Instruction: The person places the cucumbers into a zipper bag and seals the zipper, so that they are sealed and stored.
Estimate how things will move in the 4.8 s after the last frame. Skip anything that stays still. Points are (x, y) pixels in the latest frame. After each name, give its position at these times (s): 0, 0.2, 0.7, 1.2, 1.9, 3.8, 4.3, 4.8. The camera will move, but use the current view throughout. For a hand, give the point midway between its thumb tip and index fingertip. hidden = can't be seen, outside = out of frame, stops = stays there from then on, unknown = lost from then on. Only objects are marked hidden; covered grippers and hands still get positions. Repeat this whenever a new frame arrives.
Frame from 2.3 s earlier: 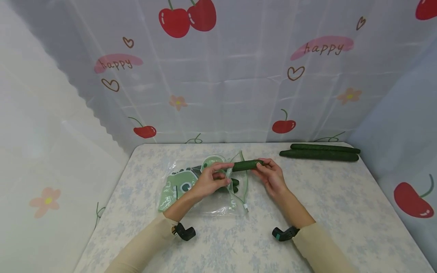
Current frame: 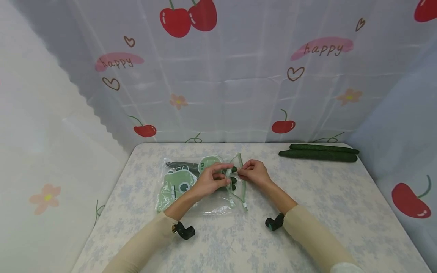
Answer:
right hand: (242, 170) (243, 170) (270, 170) (301, 166) (356, 156) unknown

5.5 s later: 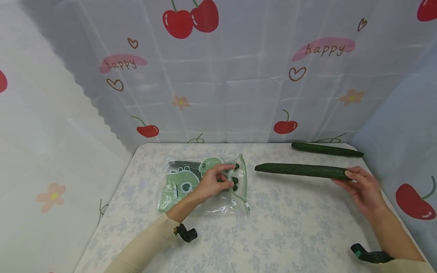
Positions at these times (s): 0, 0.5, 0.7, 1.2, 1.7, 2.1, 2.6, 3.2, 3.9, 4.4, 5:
long green cucumber: (305, 170) (288, 173) (280, 172) (257, 171) (242, 170) (229, 169) (214, 170) (204, 171) (202, 171) hidden hidden
right hand: (349, 173) (331, 175) (323, 174) (298, 170) (280, 168) (267, 168) (251, 167) (242, 169) (241, 173) (257, 172) (322, 159)

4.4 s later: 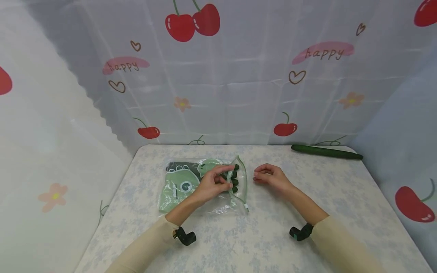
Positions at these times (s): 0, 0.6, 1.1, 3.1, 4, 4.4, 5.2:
long green cucumber: (327, 152) (327, 152) (325, 152) (326, 157) (326, 170) (315, 178) (287, 186)
right hand: (257, 173) (321, 161) (356, 158) (360, 165) (367, 177) (358, 186) (327, 187)

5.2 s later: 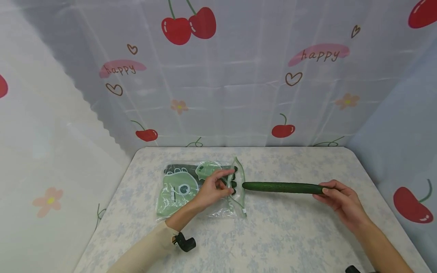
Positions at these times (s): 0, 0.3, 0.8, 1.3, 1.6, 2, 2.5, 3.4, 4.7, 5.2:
long green cucumber: (285, 187) (271, 189) (262, 189) (253, 189) (252, 188) (237, 188) (220, 189) (203, 190) hidden hidden
left hand: (235, 181) (236, 180) (235, 180) (236, 178) (236, 177) (236, 176) (236, 178) (237, 177) (237, 182) (245, 180)
right hand: (324, 188) (309, 189) (299, 185) (293, 184) (291, 184) (274, 185) (258, 186) (240, 189) (244, 191) (269, 191)

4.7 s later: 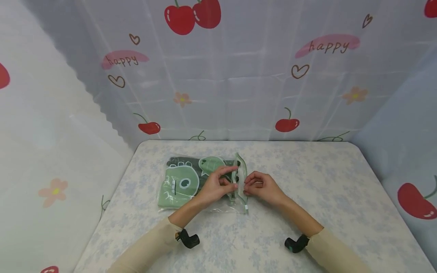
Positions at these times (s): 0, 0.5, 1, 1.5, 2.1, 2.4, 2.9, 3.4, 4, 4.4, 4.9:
left hand: (240, 176) (248, 175) (253, 176) (251, 183) (239, 206) (238, 212) (235, 210) (233, 206) (242, 202) stops
right hand: (247, 186) (272, 187) (277, 188) (272, 194) (254, 209) (250, 213) (249, 211) (247, 208) (248, 202) (250, 201) (252, 191)

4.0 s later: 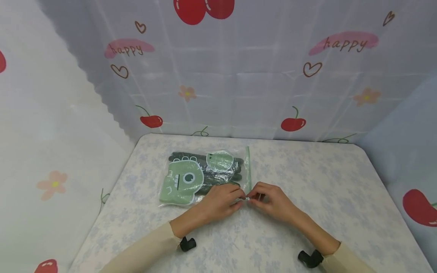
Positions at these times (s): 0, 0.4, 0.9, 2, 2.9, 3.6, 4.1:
left hand: (245, 202) (245, 203) (246, 203) (247, 204) (247, 207) (244, 210) (245, 214)
right hand: (251, 202) (254, 201) (255, 191) (251, 186) (250, 173) (250, 155) (253, 153)

